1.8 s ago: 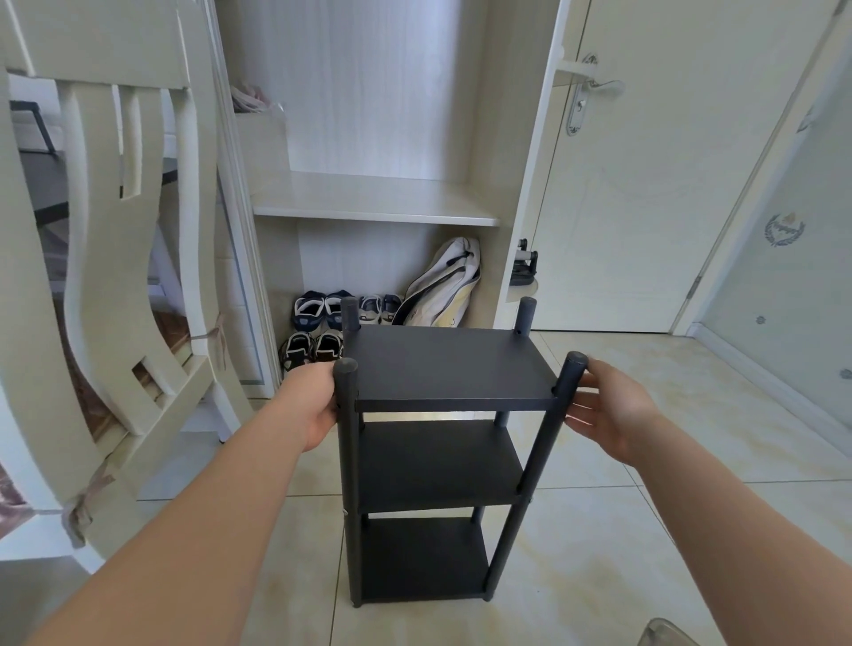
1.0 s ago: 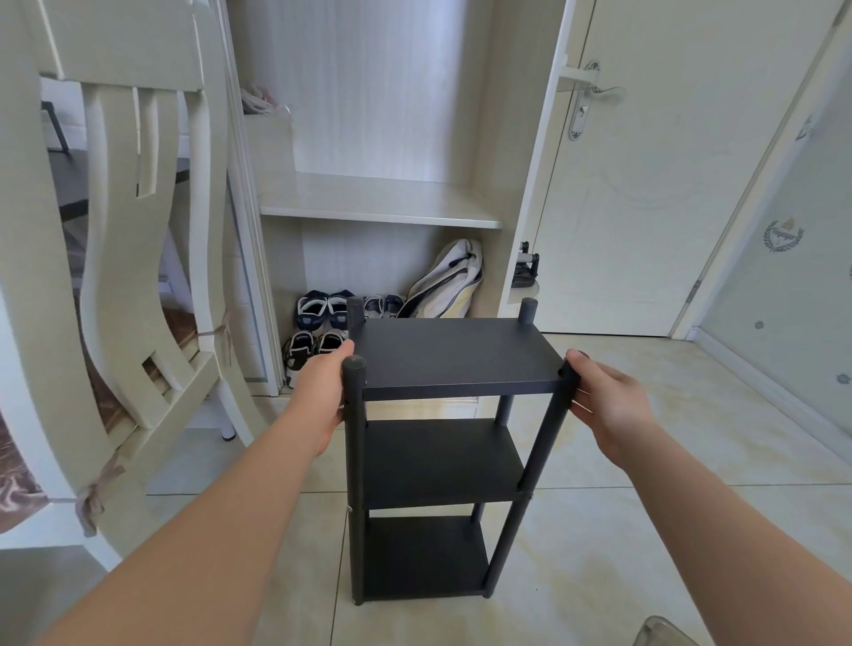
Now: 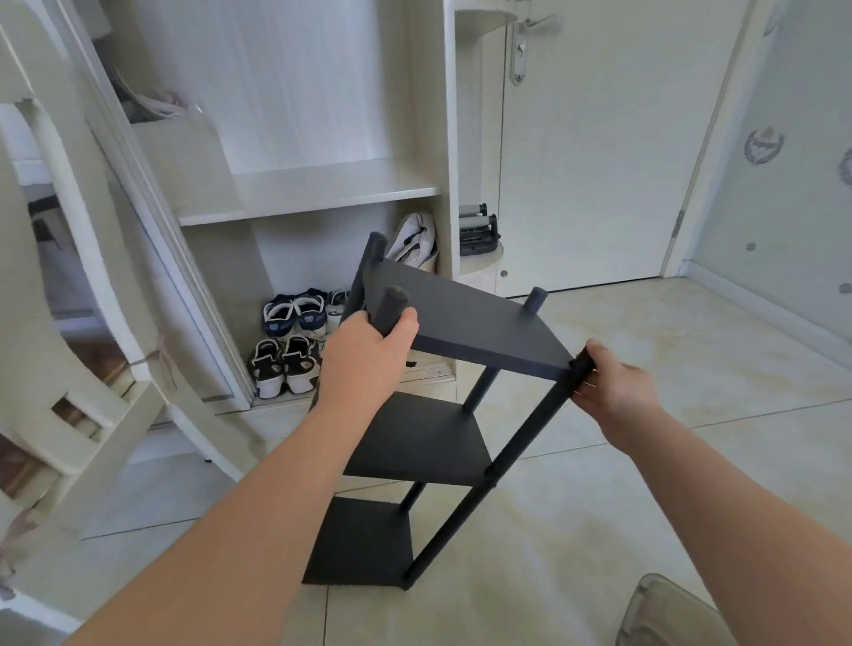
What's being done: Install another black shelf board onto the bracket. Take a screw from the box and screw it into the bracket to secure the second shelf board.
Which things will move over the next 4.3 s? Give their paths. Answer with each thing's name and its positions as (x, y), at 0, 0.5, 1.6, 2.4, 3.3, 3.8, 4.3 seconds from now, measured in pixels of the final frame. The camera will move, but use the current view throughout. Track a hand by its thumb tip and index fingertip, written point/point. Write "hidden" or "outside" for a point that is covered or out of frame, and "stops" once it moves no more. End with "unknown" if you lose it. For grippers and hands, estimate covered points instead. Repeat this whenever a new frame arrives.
black shelf rack frame: (410, 438) (390, 434) (416, 471) (373, 486) (365, 477) stops
black shelf board: (466, 321) (535, 415) (549, 467) (499, 447) (500, 465) stops
silver screw: hidden hidden hidden hidden hidden outside (621, 569)
left hand: (407, 306)/(398, 343) (558, 400)/(521, 396) (534, 484)/(507, 489) (530, 514)/(528, 497) (628, 640)/(627, 636) (626, 640)/(622, 634) (574, 539)/(574, 541)
right hand: (586, 345)/(577, 368) (595, 440)/(588, 447) (581, 467)/(578, 463) (602, 533)/(597, 537) outside outside (622, 568)/(617, 561)

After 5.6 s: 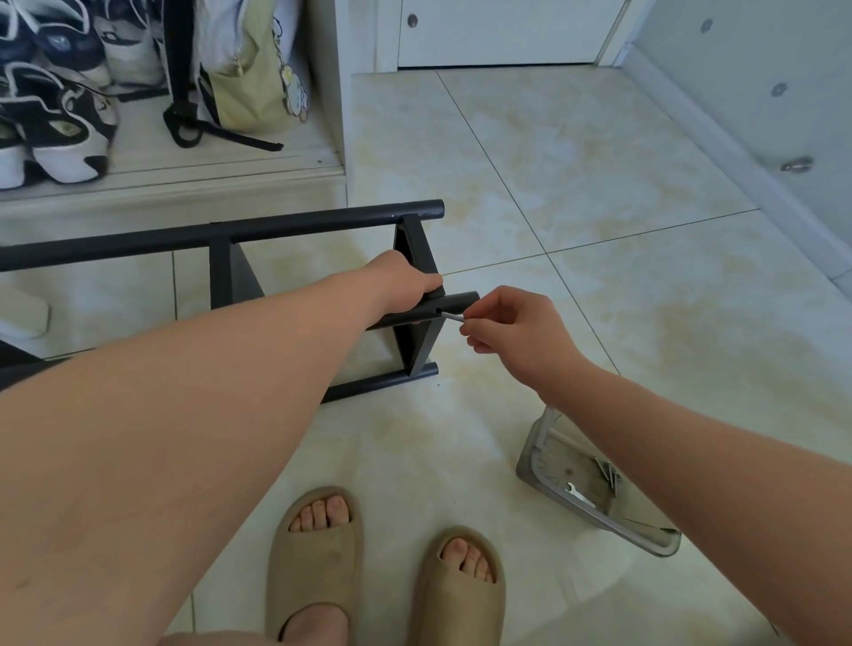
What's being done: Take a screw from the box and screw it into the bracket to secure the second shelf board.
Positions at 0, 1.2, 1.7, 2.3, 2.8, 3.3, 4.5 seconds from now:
black shelf board: (418, 298) (419, 300) (390, 316) (387, 316) (386, 317) (386, 318) (411, 315)
silver screw: (453, 317) (440, 320) (404, 333) (396, 337) hidden hidden hidden
left hand: (439, 279)/(415, 293) (430, 283)/(419, 310) (395, 302)/(386, 326) (401, 304)/(385, 328) (402, 300)/(389, 327) (401, 299)/(390, 325) (422, 302)/(412, 323)
right hand: (470, 329)/(470, 325) (452, 328)/(448, 331) (413, 337)/(411, 343) (405, 338)/(407, 344) (405, 337)/(409, 340) (410, 338)/(408, 340) (434, 331)/(441, 339)

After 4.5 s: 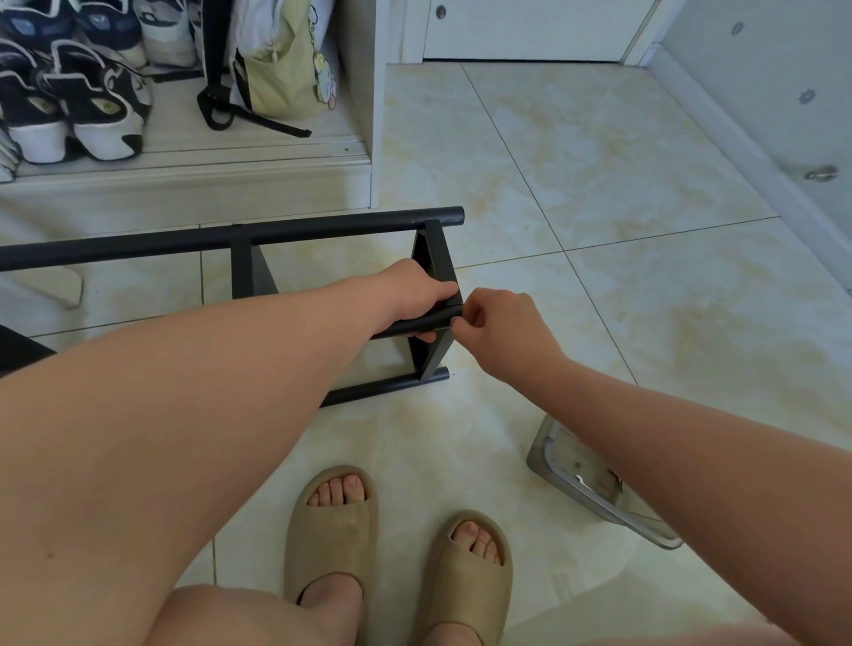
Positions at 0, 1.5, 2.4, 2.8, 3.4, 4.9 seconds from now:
black shelf board: (437, 302) (477, 308) (437, 303) (441, 312) stops
silver screw: hidden (497, 331) (454, 323) stops
left hand: (450, 290)/(439, 310) (495, 297)/(486, 313) (446, 288)/(437, 313) (455, 242)/(437, 239) (558, 425)/(540, 397) (556, 432)/(538, 431)
right hand: (462, 318)/(468, 327) (506, 327)/(512, 327) (454, 320)/(463, 307) (524, 355)/(529, 319) (611, 464)/(600, 440) (585, 471)/(585, 468)

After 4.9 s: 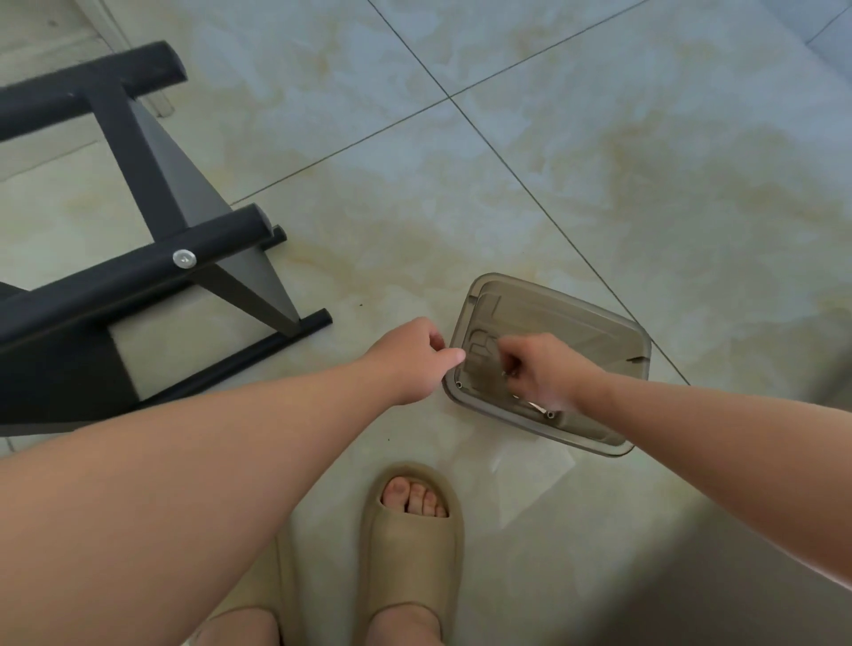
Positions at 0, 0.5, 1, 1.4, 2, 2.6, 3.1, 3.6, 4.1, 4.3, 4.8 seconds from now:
black shelf rack frame: (53, 340) (53, 340) (53, 340) (53, 340) outside outside stops
black shelf board: (200, 220) (200, 220) (200, 220) (200, 220) (217, 320) (235, 324) stops
small metal nut: hidden (447, 251) (76, 125) hidden hidden hidden hidden hidden hidden hidden hidden
left hand: (462, 348)/(442, 352) (344, 221)/(369, 295) (12, 153)/(35, 191) (76, 178)/(38, 245) (199, 324)/(130, 386) (204, 388)/(190, 386) (214, 331)/(235, 345) (206, 323)/(223, 329) (242, 358)/(260, 350) (243, 359)/(266, 358) (245, 357)/(257, 373)
right hand: (518, 377)/(515, 374) (449, 261)/(451, 255) (92, 132)/(90, 131) (167, 240)/(219, 232) (212, 399)/(267, 369) (224, 442)/(166, 182) (227, 420)/(162, 173) (225, 421)/(165, 173) (224, 420)/(185, 172) stops

